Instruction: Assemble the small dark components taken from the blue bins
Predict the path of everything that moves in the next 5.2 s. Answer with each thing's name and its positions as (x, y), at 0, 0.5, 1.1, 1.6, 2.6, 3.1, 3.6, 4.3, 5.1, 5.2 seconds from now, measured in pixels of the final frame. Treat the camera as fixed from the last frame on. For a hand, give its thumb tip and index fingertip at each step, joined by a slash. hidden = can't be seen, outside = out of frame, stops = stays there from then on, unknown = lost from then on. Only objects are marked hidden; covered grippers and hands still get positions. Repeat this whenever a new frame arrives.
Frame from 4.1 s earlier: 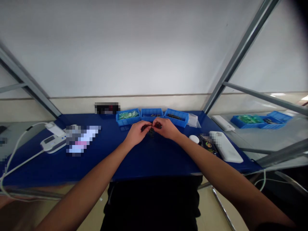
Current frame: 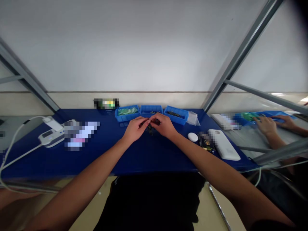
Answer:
small dark screw: (150, 121) (149, 120) (150, 120) (151, 122) (150, 122) (167, 107) (167, 112) hidden hidden hidden
left hand: (149, 122)/(151, 121) (147, 122)/(150, 121) (149, 123)/(149, 117) (150, 123)/(152, 122) (147, 123)/(150, 120) (147, 124)/(148, 124) (145, 125)/(148, 123) (144, 125)/(148, 122) (149, 124)/(152, 123) (149, 124)/(153, 122)
right hand: (151, 123)/(150, 122) (153, 121)/(151, 120) (153, 125)/(150, 120) (152, 123)/(150, 122) (152, 124)/(151, 124) (169, 111)/(167, 109) (168, 113)/(167, 113) (161, 124)/(157, 124) (154, 121)/(150, 117) (154, 121)/(149, 117)

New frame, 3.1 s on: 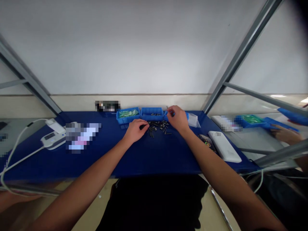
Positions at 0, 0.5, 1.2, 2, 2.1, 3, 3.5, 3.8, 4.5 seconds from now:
right hand: (170, 113)/(167, 111) (168, 114)/(168, 115) (162, 125)/(158, 126) (155, 123)/(151, 118) (155, 123)/(150, 119) (152, 125)/(150, 124) (153, 127)/(152, 125) (154, 125)/(150, 124) (152, 126)/(152, 126)

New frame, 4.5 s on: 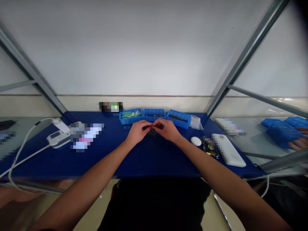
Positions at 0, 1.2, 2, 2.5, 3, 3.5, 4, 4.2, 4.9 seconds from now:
small dark screw: (153, 126) (154, 124) (153, 125) (153, 122) (152, 125) (153, 126) (162, 113) hidden hidden
right hand: (155, 128)/(154, 127) (157, 127)/(153, 122) (155, 127)/(155, 126) (157, 125)/(152, 122) (155, 126)/(153, 125) (155, 128)/(155, 127) (164, 114)/(161, 114) (161, 119)/(159, 119) (156, 130)/(153, 130)

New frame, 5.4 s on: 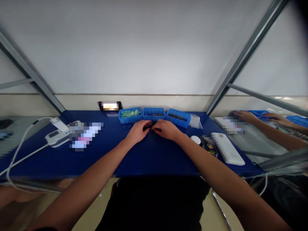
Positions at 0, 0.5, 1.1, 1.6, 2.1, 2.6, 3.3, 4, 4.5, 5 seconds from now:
left hand: (149, 129)/(153, 122) (149, 128)/(153, 123) (150, 125)/(154, 121) (148, 125)/(151, 124) (149, 123)/(149, 115) (151, 124)/(155, 122) (149, 125)/(151, 124) (149, 123)/(152, 120) (150, 124)/(151, 121) (150, 125)/(150, 122)
right hand: (156, 130)/(152, 131) (156, 129)/(150, 128) (153, 125)/(152, 124) (155, 122)/(152, 118) (156, 126)/(152, 117) (154, 125)/(153, 124) (155, 122)/(154, 121) (157, 123)/(152, 120) (153, 126)/(151, 125) (155, 124)/(152, 123)

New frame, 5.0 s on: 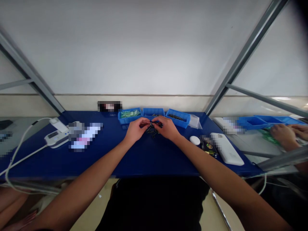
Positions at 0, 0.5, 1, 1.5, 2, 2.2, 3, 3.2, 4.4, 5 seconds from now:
small dark screw: (151, 123) (165, 113) hidden hidden hidden hidden hidden hidden hidden hidden
small dark screw: hidden hidden hidden hidden (156, 120) (152, 123) stops
right hand: (154, 124)/(152, 123) (167, 115)/(164, 115) (162, 121)/(160, 121) (160, 126)/(156, 128) (160, 123)/(154, 121) (155, 124)/(152, 123) (154, 125)/(152, 124) (154, 127)/(152, 126) (154, 125)/(152, 124) (153, 125)/(153, 122)

